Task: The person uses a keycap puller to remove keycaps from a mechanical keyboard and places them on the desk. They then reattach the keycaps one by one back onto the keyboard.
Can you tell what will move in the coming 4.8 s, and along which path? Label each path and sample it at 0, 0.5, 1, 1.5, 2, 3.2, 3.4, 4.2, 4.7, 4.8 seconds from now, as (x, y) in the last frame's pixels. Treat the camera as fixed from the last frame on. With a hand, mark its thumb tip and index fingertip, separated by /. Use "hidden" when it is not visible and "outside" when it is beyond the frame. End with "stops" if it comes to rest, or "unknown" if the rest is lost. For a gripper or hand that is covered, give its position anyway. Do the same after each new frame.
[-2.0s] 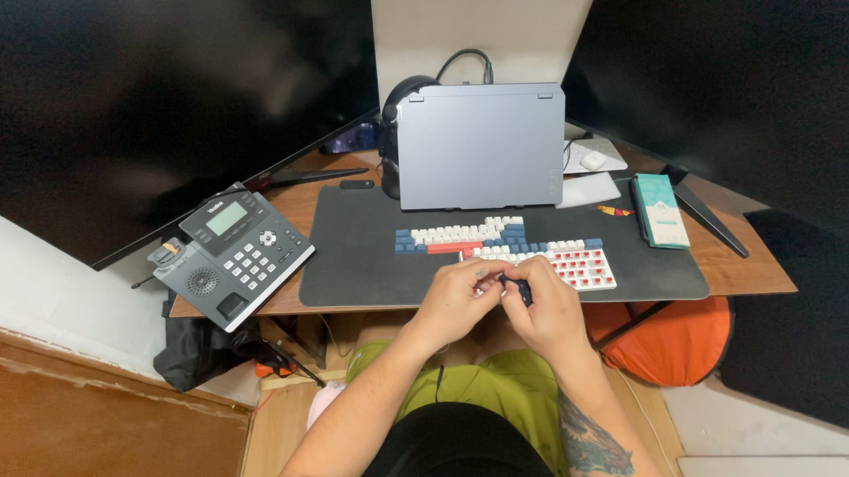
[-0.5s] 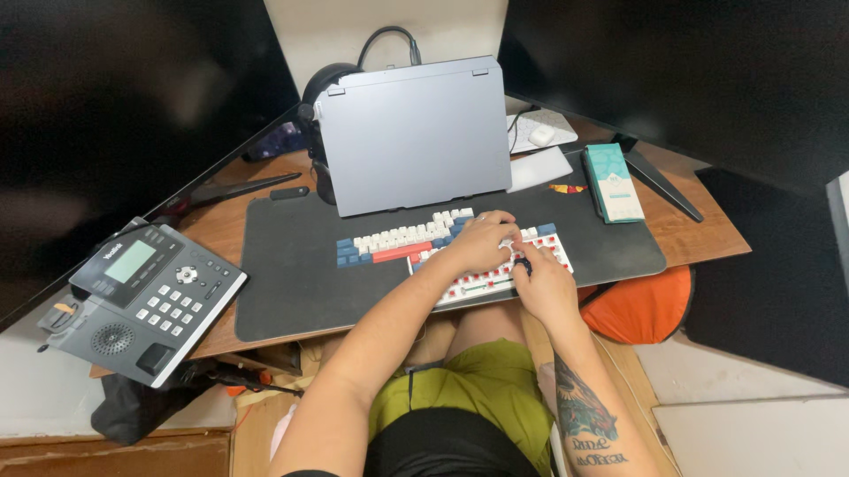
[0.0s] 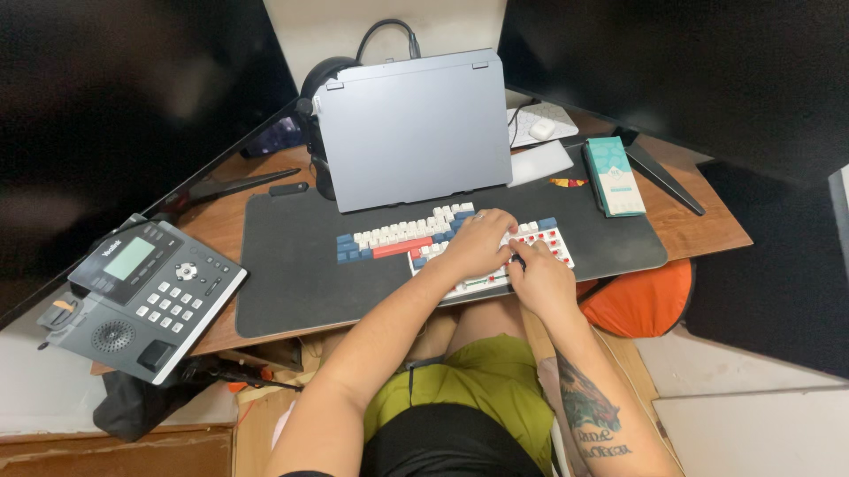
small dark navy cloth wad: (517, 261) (506, 243) (455, 223) (459, 224) (466, 223) (469, 231) (471, 232) (476, 235) stops
white keycap: hidden hidden hidden hidden (450, 208) (453, 228) (454, 228) (459, 231) stops
left hand: (507, 249)/(512, 231) (459, 230)/(456, 213) (430, 206)/(429, 210) (422, 209)/(422, 211) (452, 214)/(447, 208) (453, 234)/(454, 221) (453, 237)/(453, 220) (455, 241)/(456, 226) stops
right hand: (513, 262)/(512, 245) (499, 246)/(499, 217) (447, 220)/(450, 191) (451, 223)/(454, 197) (458, 222)/(461, 202) (463, 229)/(467, 221) (464, 229)/(466, 223) (467, 231)/(470, 227) stops

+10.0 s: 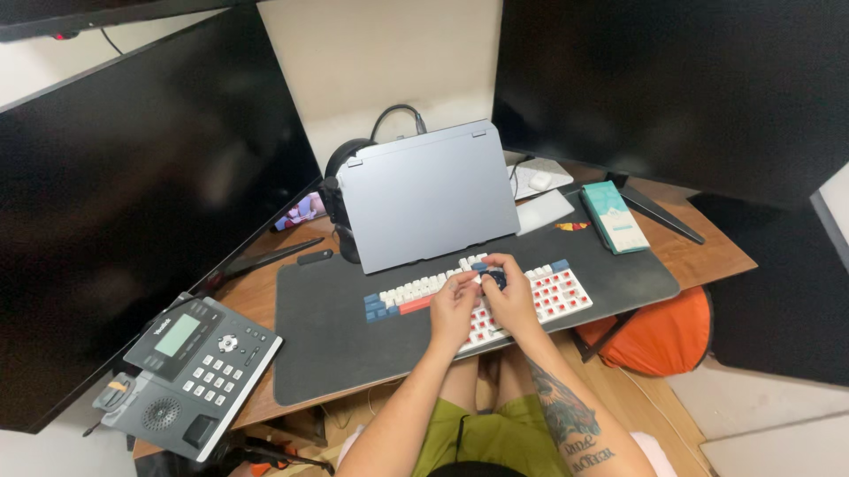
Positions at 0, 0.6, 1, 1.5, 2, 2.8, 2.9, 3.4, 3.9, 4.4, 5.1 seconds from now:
small dark navy cloth wad: (495, 278) (493, 274) (497, 271) (493, 273) (505, 274) (509, 270) (504, 273) (513, 271) (576, 271) (556, 288) (561, 288)
white keycap: (478, 278) (474, 274) (477, 268) (477, 273) (482, 264) (485, 260) (483, 258) (494, 269) hidden hidden hidden
left hand: (473, 284)/(476, 273) (475, 282)/(477, 268) (477, 278)/(479, 259) (480, 282)/(476, 269) (478, 277)/(478, 260) (482, 267)/(486, 253) (481, 265)/(484, 251) (494, 275)/(499, 256) (532, 283)/(539, 268) (541, 283)/(546, 271) (540, 289)/(533, 277)
right hand: (486, 276)/(486, 261) (483, 273)/(483, 255) (488, 267)/(492, 250) (484, 271)/(489, 249) (493, 268)/(500, 252) (497, 264)/(503, 244) (492, 268)/(497, 250) (504, 270)/(509, 249) (566, 268)/(570, 253) (551, 286)/(544, 277) (552, 285)/(545, 275)

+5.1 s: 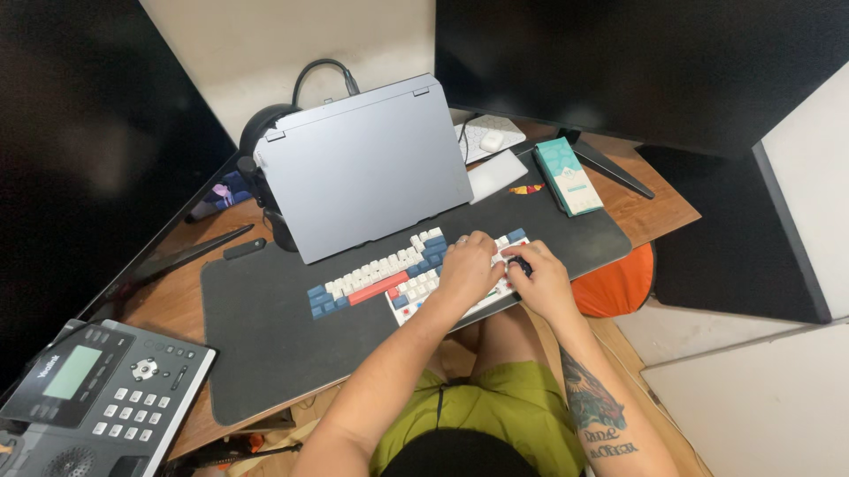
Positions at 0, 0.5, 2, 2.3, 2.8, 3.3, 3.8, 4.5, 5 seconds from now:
white mechanical keyboard with red switches: (462, 282) (462, 280) (545, 211) (553, 223) (561, 216) (565, 228) (564, 231) (559, 230) (557, 228)
small dark navy cloth wad: (521, 265) (516, 268) (600, 220) (599, 228) (585, 234) (598, 243) (615, 252) (593, 250) (590, 251)
left hand: (499, 266)/(492, 252) (495, 260)/(489, 252) (561, 242)/(579, 182) (564, 250)/(586, 197) (563, 226)/(578, 197) (552, 278)/(558, 247) (551, 277)/(559, 249) (548, 276)/(552, 253) (546, 271)/(551, 249)
right hand: (512, 263)/(504, 252) (509, 266)/(501, 254) (592, 212)/(595, 200) (590, 221)/(594, 210) (581, 225)/(583, 215) (592, 232)/(595, 224) (608, 243)/(612, 234) (584, 240)/(588, 232) (581, 242)/(584, 233)

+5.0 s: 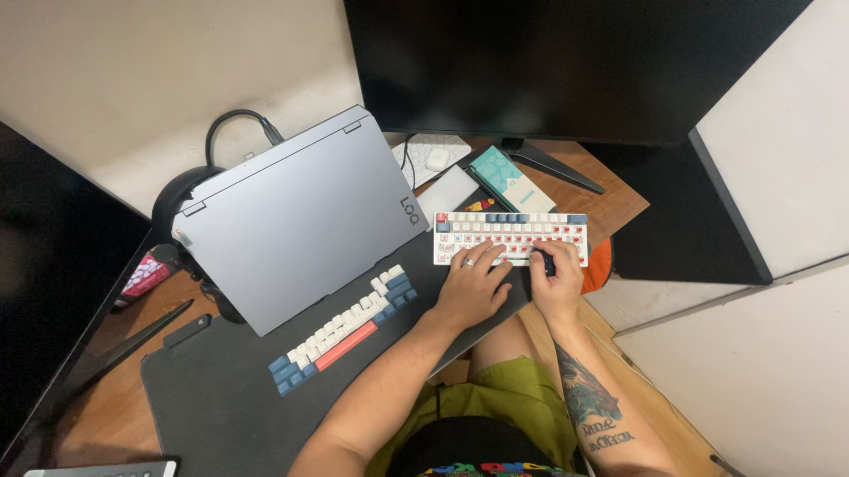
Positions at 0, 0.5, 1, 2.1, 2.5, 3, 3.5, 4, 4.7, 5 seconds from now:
white mechanical keyboard with red switches: (511, 240) (503, 256) stops
small dark navy cloth wad: (547, 262) (471, 271) (386, 293) (394, 298) (420, 277) (417, 280) (418, 281) (416, 281) (420, 276) (422, 277)
white keycap: hidden hidden hidden (371, 285) (392, 267) (394, 278) stops
left hand: (506, 289)/(508, 266) (416, 278)/(412, 264) (359, 289)/(353, 291) (376, 286)/(369, 282) (391, 275)/(391, 260) (393, 284)/(393, 265) stops
right hand: (536, 253)/(538, 244) (459, 265)/(459, 255) (374, 293)/(370, 277) (382, 296)/(377, 282) (415, 273)/(419, 260) (406, 279)/(413, 263) (407, 280)/(413, 258) (407, 280)/(410, 260) (414, 274)/(417, 256) (412, 274)/(416, 256)

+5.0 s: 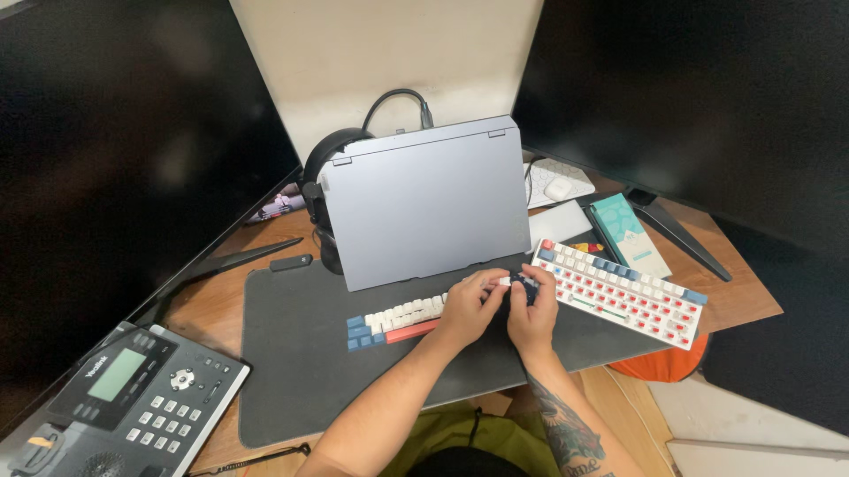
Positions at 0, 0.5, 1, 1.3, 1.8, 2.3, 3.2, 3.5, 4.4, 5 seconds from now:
small dark navy cloth wad: (525, 289) (587, 284) (644, 254) (585, 213) (527, 188) (532, 183) (522, 190) (528, 188) (530, 186) (622, 267)
white keycap: (505, 281) (568, 264) (615, 234) (556, 198) (492, 172) (500, 171) (491, 175) (493, 177) (501, 174) (602, 250)
left hand: (502, 286)/(505, 272) (566, 270)/(572, 251) (609, 245)/(618, 223) (553, 206)/(554, 186) (489, 184)/(489, 159) (496, 182)/(498, 155) (489, 185)/(490, 160) (491, 189)/(492, 164) (495, 183)/(494, 149) (594, 252)/(599, 244)
right hand: (517, 283)/(527, 267) (577, 275)/(593, 261) (626, 249)/(653, 229) (571, 209)/(591, 184) (511, 188)/(529, 155) (515, 179)/(538, 157) (505, 185)/(520, 166) (506, 182)/(523, 165) (513, 178)/(532, 161) (602, 259)/(616, 244)

